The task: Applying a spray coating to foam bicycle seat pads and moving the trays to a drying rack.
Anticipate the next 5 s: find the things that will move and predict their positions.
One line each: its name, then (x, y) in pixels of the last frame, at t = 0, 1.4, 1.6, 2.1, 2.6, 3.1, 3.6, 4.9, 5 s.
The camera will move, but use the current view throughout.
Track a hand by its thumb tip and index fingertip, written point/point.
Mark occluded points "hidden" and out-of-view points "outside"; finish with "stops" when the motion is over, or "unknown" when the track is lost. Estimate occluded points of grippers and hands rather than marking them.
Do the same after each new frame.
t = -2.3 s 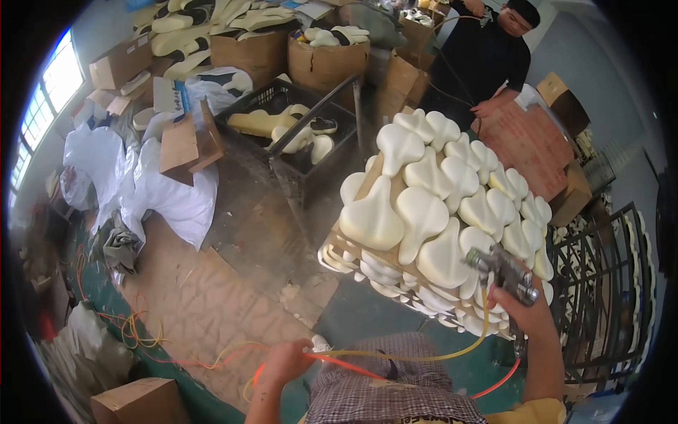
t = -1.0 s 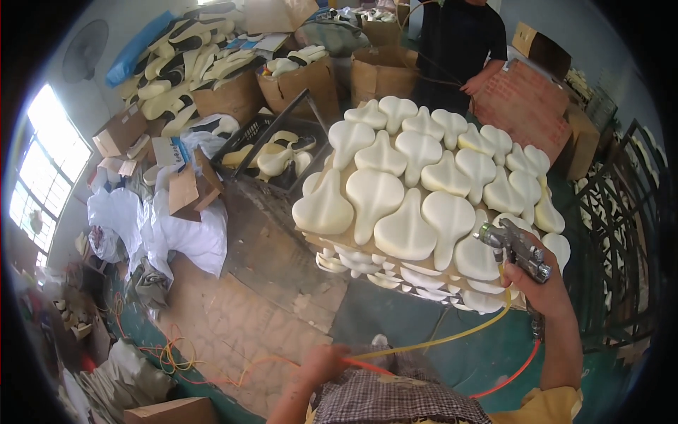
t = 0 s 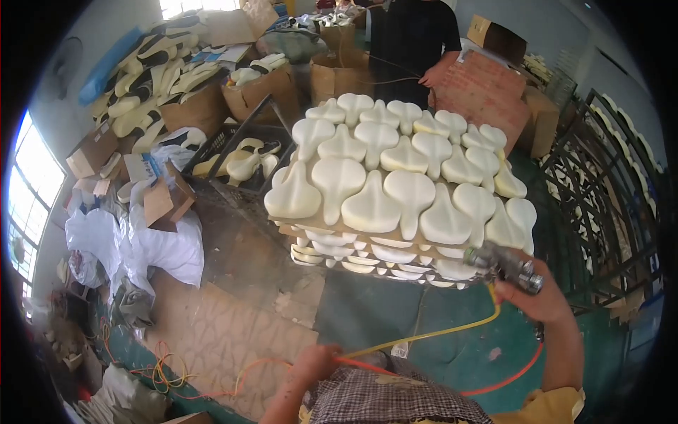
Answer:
metal spray gun: (509, 268) (562, 280) (578, 263) (587, 274) (596, 253) (596, 276) (607, 272) (594, 203) (591, 209)
yellow and orange hoses: (345, 358) (424, 364) (425, 372) (444, 364) (484, 349) (490, 347) (494, 342) (490, 329) (487, 330)
left hand: (343, 361)/(338, 351) (425, 366)/(419, 359) (426, 374)/(421, 366) (444, 367)/(437, 360) (484, 348)/(479, 344) (487, 346)/(484, 344) (492, 340)/(489, 339) (487, 330)/(483, 331) (484, 331)/(481, 331)
right hand: (499, 288)/(495, 252) (559, 292)/(556, 267) (571, 279)/(570, 255) (584, 286)/(583, 265) (593, 268)/(590, 248) (594, 289)/(592, 270) (605, 280)/(604, 265) (591, 212)/(588, 197) (590, 219)/(586, 205)

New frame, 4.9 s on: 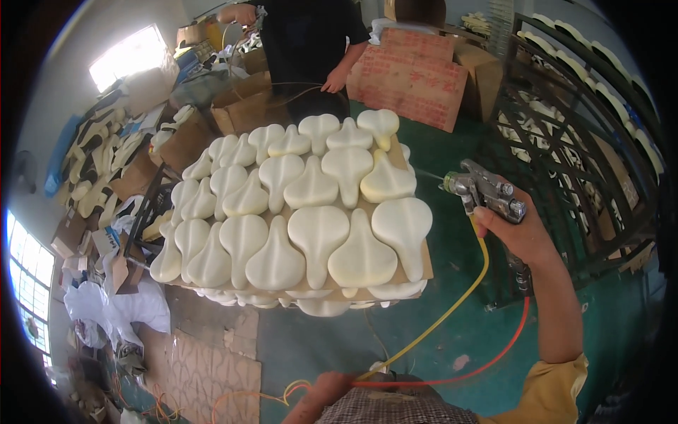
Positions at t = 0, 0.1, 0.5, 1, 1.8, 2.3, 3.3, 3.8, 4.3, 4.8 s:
metal spray gun: (487, 193) (480, 209) (477, 196) (426, 208) (467, 222) (509, 306) (356, 314) (355, 359) (375, 344) (419, 354)
yellow and orange hoses: (362, 381) (360, 381) (361, 383) (352, 388) (364, 386) (376, 382) (305, 355) (318, 357) (330, 359) (381, 382)
left hand: (353, 383)/(354, 382) (350, 383)/(352, 382) (350, 386)/(355, 383) (346, 389)/(351, 385) (342, 392)/(346, 387) (356, 382)/(364, 369) (325, 316)/(327, 278) (372, 356)/(375, 342) (369, 318)/(389, 297) (373, 358)/(393, 342)
right hand: (477, 217)/(470, 185) (476, 233)/(467, 203) (471, 216)/(465, 190) (421, 231)/(410, 210) (471, 246)/(452, 226) (535, 315)/(501, 293) (342, 330)/(341, 326) (349, 365)/(349, 360) (359, 355)/(357, 344) (455, 359)/(418, 336)

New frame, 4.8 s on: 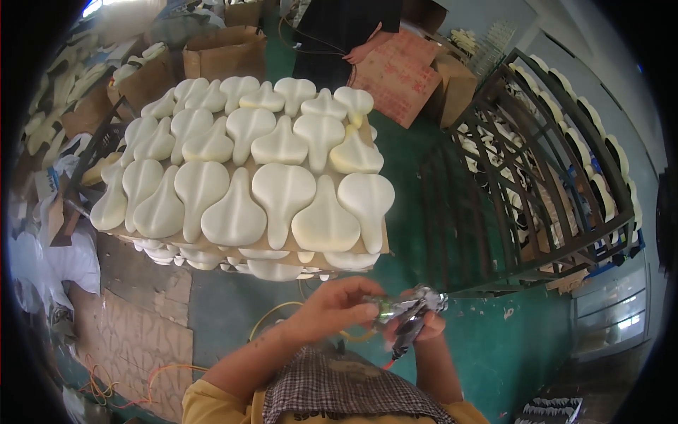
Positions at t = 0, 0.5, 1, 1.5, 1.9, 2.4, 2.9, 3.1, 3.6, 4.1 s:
metal spray gun: (409, 310) (380, 325) (385, 329) (445, 297) (436, 271) (416, 284) (373, 301) (350, 294) (324, 272) (295, 242)
yellow and orange hoses: (366, 341) (361, 340) (373, 334) (385, 329) (338, 304) (342, 307) (339, 318) (338, 318) (325, 314) (279, 303)
board tray of foam seat pads: (249, 161) (249, 161) (249, 161) (249, 161) (247, 162) (254, 159) (260, 158) (259, 157) (258, 158) (269, 142)
left hand: (373, 311)/(386, 297) (339, 336)/(343, 304) (377, 337)/(384, 311) (346, 308)/(349, 299) (263, 261)/(266, 257) (206, 233)/(220, 228) (204, 222)/(218, 217) (200, 221)/(216, 216) (193, 221)/(206, 217) (195, 222)/(201, 219)
right hand: (437, 317)/(401, 295) (393, 337)/(371, 312) (385, 346)/(369, 323) (474, 306)/(446, 277) (470, 287)/(425, 283) (421, 294)/(410, 279) (362, 302)/(364, 295) (342, 297)/(344, 291) (314, 274)/(314, 279) (308, 225)/(292, 228)

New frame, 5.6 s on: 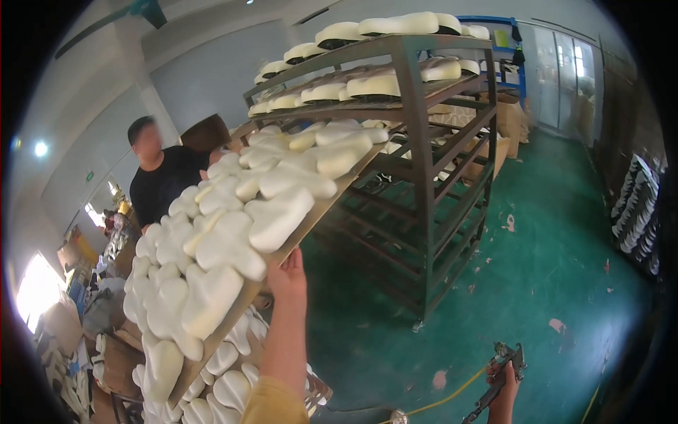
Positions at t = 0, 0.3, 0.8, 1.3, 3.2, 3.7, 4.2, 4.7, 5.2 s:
metal spray gun: (504, 363) (482, 361) (371, 348) (165, 338) outside hidden outside hidden hidden
yellow and orange hoses: (424, 408) (452, 385) (350, 389) outside hidden hidden hidden outside outside
board tray of foam seat pads: (238, 217) (242, 216) (235, 196) stops
left hand: (275, 254)/(280, 245) (322, 212)/(328, 208) (356, 336)/(379, 335) outside unknown
right hand: (511, 363)/(505, 360) (479, 366)/(480, 357) (375, 359)/(367, 353) (175, 343)/(163, 338) outside unknown

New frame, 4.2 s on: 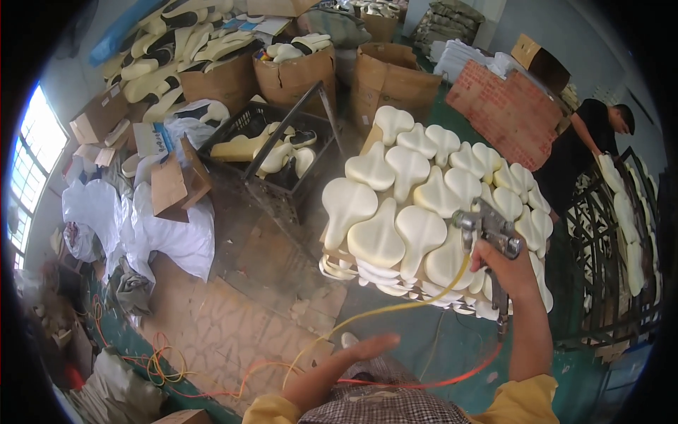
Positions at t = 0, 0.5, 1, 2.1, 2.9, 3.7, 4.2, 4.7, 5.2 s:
metal spray gun: (489, 228) (478, 255) (458, 295) (541, 216) (522, 302) (547, 281) (562, 257) (559, 300) (566, 312)
yellow and orange hoses: (381, 344) (443, 318) (341, 386) (389, 358) (391, 405) (426, 395) (453, 381) (444, 406) (439, 416)
left hand: (395, 343)/(397, 336) (443, 325)/(444, 305) (334, 387)/(331, 388) (383, 363)/(375, 359) (393, 411)/(382, 406) (423, 401)/(415, 397) (452, 388)/(448, 380) (440, 412)/(439, 405) (438, 422)/(428, 418)
right hand: (480, 242)/(478, 247) (468, 269)/(466, 266) (450, 312)/(447, 287) (532, 227)/(533, 208) (516, 320)/(515, 294) (540, 297)/(540, 272) (558, 266)/(557, 247) (551, 316)/(553, 290) (557, 328)/(560, 304)

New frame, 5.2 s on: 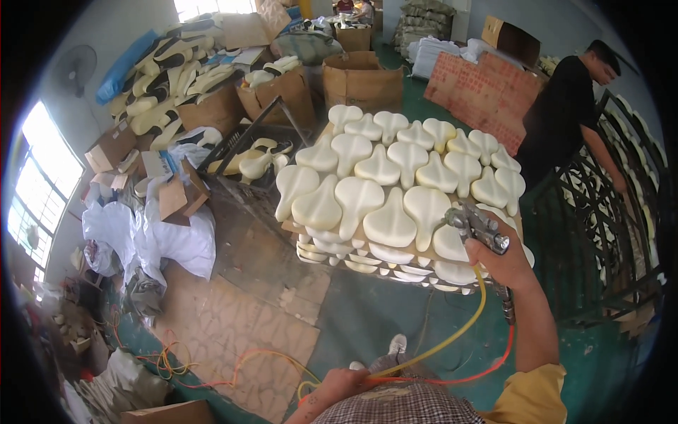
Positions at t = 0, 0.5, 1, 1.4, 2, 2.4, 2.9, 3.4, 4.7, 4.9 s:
metal spray gun: (478, 227) (507, 200) (519, 194) (510, 243) (513, 274) (547, 203) (548, 203) (539, 253) (574, 202) (569, 229)
yellow and orange hoses: (376, 377) (405, 355) (410, 354) (403, 368) (413, 365) (445, 346) (453, 342) (438, 363) (475, 351) (474, 354)
left hand: (374, 383)/(366, 380) (404, 361)/(397, 357) (408, 362)/(402, 357) (401, 374)/(393, 370) (410, 371)/(399, 368) (445, 352)/(435, 348) (453, 349)/(445, 345) (436, 370)/(430, 364) (477, 356)/(467, 352) (476, 359)/(466, 355)
right hand: (467, 246)/(468, 220) (499, 213)/(497, 194) (512, 207)/(509, 190) (501, 263)/(500, 237) (508, 291)/(504, 262) (542, 213)/(538, 197) (544, 213)/(541, 198) (535, 268)/(531, 245) (569, 211)/(566, 197) (565, 240)/(562, 223)

